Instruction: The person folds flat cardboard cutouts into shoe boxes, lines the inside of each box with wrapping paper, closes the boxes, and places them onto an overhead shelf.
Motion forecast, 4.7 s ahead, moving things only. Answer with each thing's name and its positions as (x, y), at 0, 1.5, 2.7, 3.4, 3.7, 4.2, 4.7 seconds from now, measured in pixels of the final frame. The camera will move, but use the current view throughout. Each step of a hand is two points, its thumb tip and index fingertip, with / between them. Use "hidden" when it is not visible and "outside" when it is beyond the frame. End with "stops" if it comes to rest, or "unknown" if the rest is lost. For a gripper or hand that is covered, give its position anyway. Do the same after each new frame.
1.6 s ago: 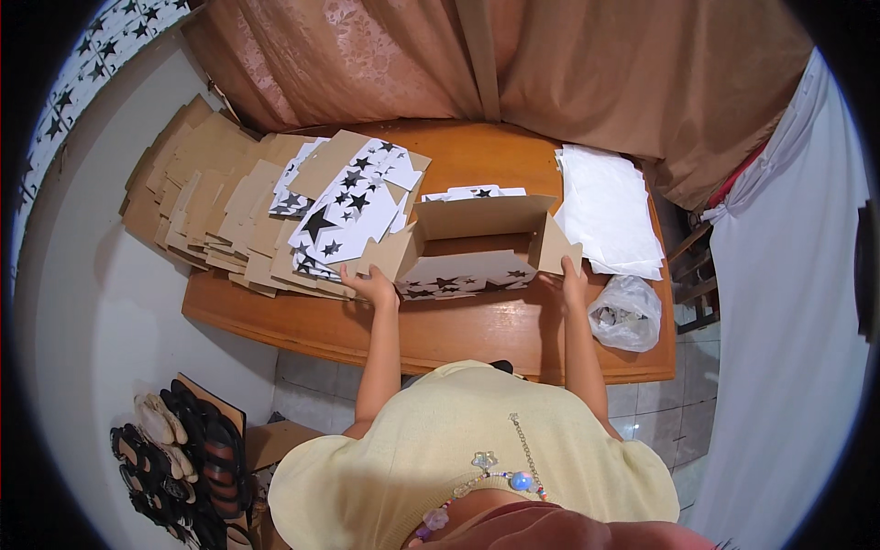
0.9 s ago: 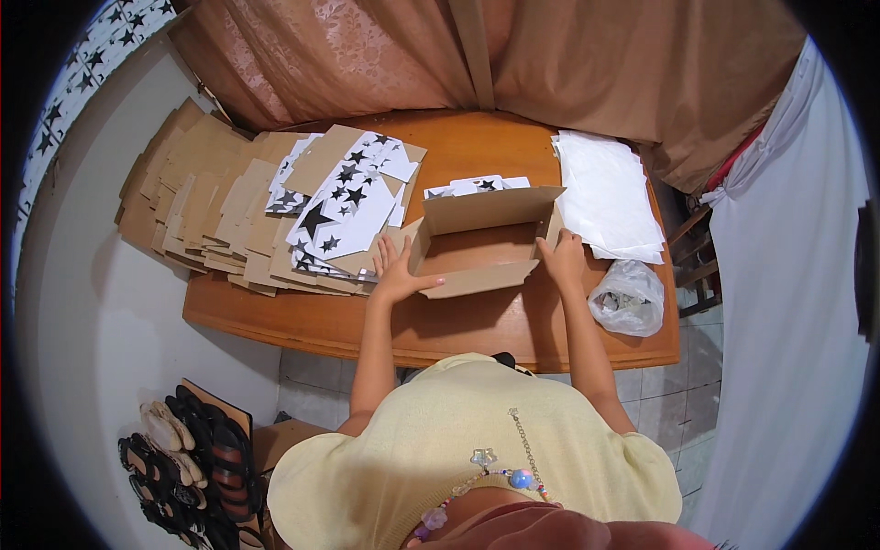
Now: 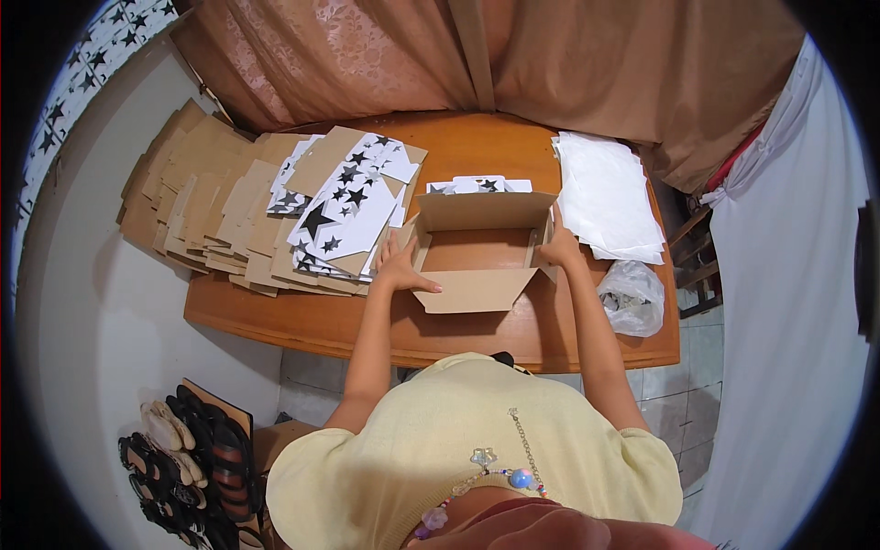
right hand: (540, 250)/(558, 206) (550, 241)/(551, 230) (501, 244)/(527, 208) (503, 233)/(529, 211) (521, 223)/(530, 212) (507, 245)/(527, 216) (524, 231)/(547, 215)

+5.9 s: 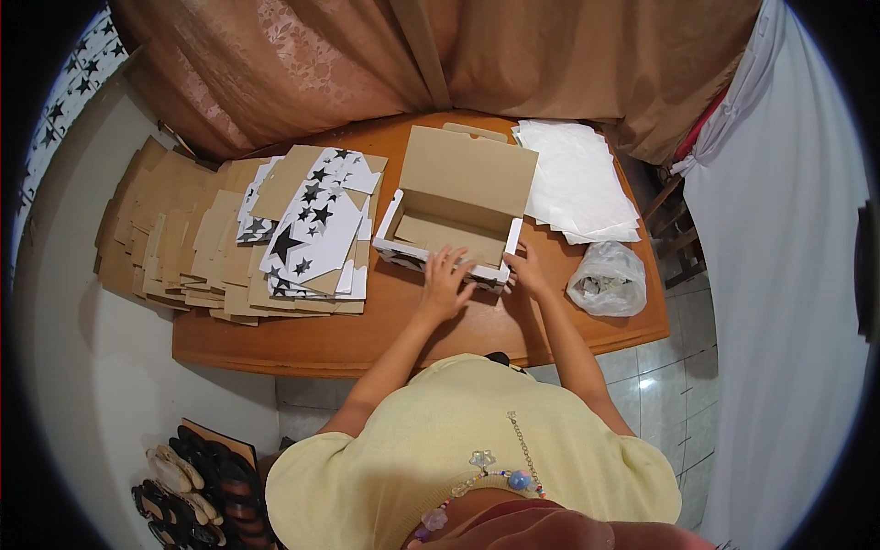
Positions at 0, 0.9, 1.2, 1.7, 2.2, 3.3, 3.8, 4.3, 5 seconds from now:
star-patterned cardboard shoe box: (454, 227) (466, 200) (444, 200) (444, 200) (444, 200) (444, 200) (444, 200) (462, 239) (490, 280)
white wrapping paper sheet: (576, 180) (576, 180) (573, 176) (566, 170) (476, 189) (447, 193) (446, 195) (500, 257) (500, 257)
left hand: (472, 286)/(472, 262) (503, 273)/(504, 245) (507, 279)/(514, 250) (511, 280)/(510, 242) (431, 232)/(435, 230) (475, 247)/(459, 247) (466, 252)/(441, 255) (460, 295)/(457, 279) (481, 327)/(483, 315)
right hand: (503, 254)/(516, 238) (574, 228)/(585, 214) (578, 235)/(582, 228) (542, 200)/(542, 196) (444, 254)/(442, 248) (468, 208)/(469, 188) (472, 211)/(473, 191) (508, 243)/(509, 217) (581, 304)/(581, 296)

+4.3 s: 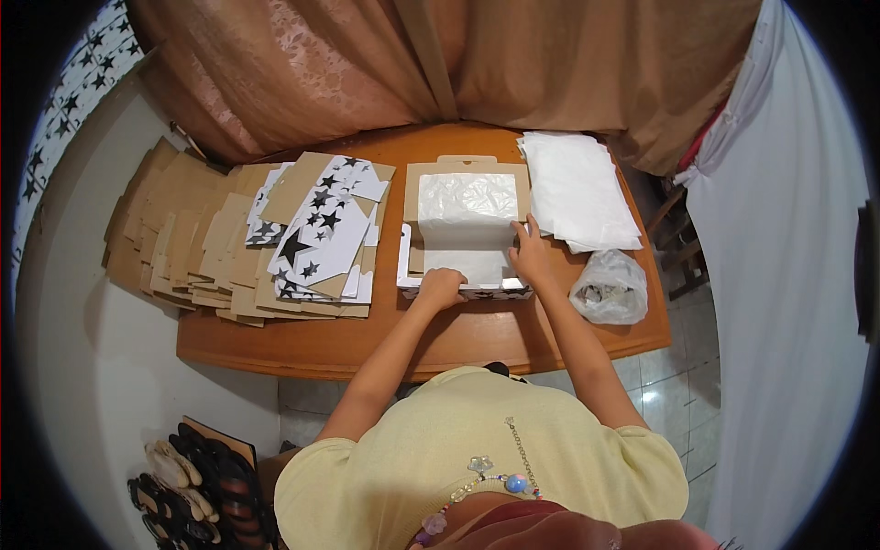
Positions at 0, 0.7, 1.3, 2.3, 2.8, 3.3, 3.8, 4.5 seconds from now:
star-patterned cardboard shoe box: (466, 242) (493, 284) (506, 277) (509, 266) (494, 280) stops
white wrapping paper sheet: (467, 227) (467, 227) (467, 227) (467, 227) (467, 227) (490, 267) (494, 271) (492, 301)
small silica gel packet: hidden hidden hidden (526, 275) (492, 302) (492, 302) (492, 302) hidden
left hand: (464, 301)/(461, 286) (485, 334)/(487, 322) (495, 327)/(496, 315) (502, 328)/(500, 314) (493, 322)/(486, 300) (462, 239)/(432, 221) (456, 250)/(437, 223) (430, 274)/(442, 268)
right hand: (512, 251)/(514, 226) (583, 311)/(583, 304) (593, 286)/(592, 289) (541, 276)/(541, 269) (536, 252)/(558, 234) (526, 249)/(546, 239) (543, 263)/(545, 255) (550, 292)/(543, 290)

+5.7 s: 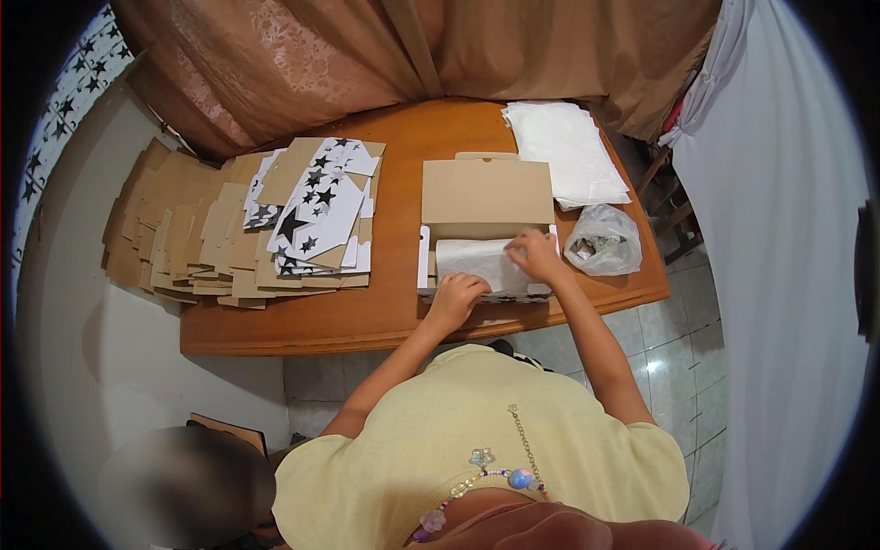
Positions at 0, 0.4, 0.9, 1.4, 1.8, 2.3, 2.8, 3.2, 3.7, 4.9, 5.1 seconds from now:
star-patterned cardboard shoe box: (487, 241) (485, 239) (468, 246) (461, 242) (460, 242) (459, 240) (461, 239) (461, 239) (461, 240) (435, 256) (441, 261)
left hand: (478, 296)/(486, 290) (470, 291)/(477, 288) (468, 278)/(471, 265) (457, 285)/(452, 272) (449, 306)/(454, 282) (445, 303)/(454, 279) (431, 274)/(436, 257) (436, 274)/(437, 256) (440, 274)/(443, 257) (408, 267)/(386, 249) (419, 301)/(415, 293)
right hand: (513, 258)/(513, 252) (541, 200)/(554, 196) (530, 199)/(536, 185) (505, 266)/(517, 247) (493, 271)/(502, 247) (496, 266)/(496, 249) (497, 269)/(497, 251) (472, 283)/(467, 275) (468, 275)/(465, 270) (486, 275)/(502, 274) (483, 296)/(490, 282)

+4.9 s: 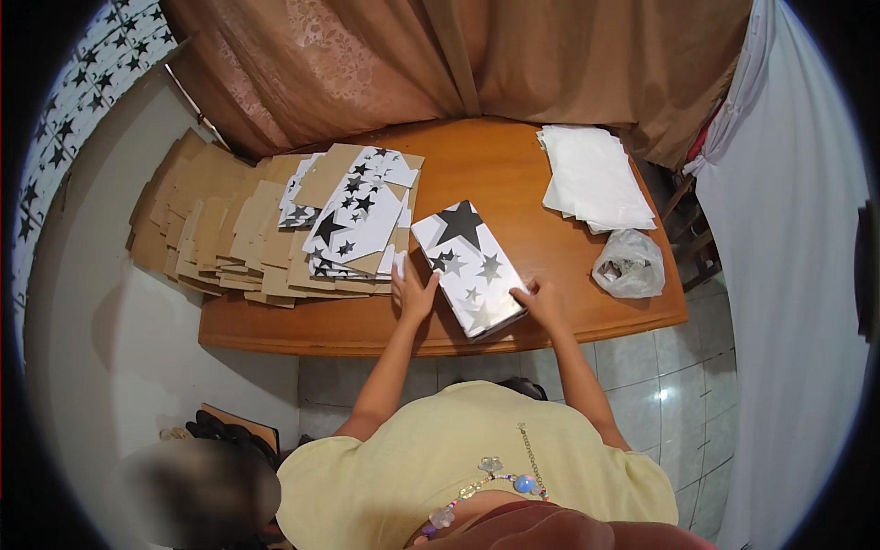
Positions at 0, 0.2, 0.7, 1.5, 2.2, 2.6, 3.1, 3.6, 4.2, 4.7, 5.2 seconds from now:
star-patterned cardboard shoe box: (469, 269) (475, 275) (454, 324) outside hidden hidden hidden hidden hidden hidden hidden
left hand: (443, 278)/(422, 259) (451, 311)/(446, 303) (458, 385)/(441, 373) outside unknown
right hand: (517, 291)/(533, 291) (513, 311)/(520, 299) (507, 386)/(503, 329) outside unknown

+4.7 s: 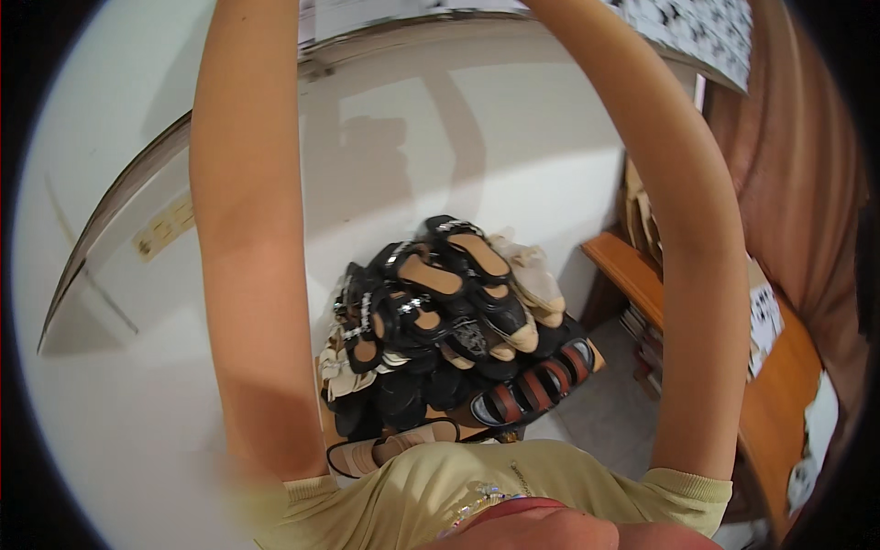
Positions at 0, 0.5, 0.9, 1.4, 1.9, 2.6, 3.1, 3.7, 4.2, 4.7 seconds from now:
star-patterned cardboard box cutout: (763, 316) (763, 316) (763, 316) (761, 307) (757, 307) (797, 319) (832, 325) (823, 332) (795, 370) (799, 370)
right hand: outside (736, 223)/(733, 204) (791, 343)/(792, 336) (767, 366)/(768, 365) (737, 361)/(736, 374) (793, 369)/(777, 365) (824, 378)/(808, 371) (829, 371)/(830, 368) (816, 375)/(818, 367) (826, 384)/(834, 379)

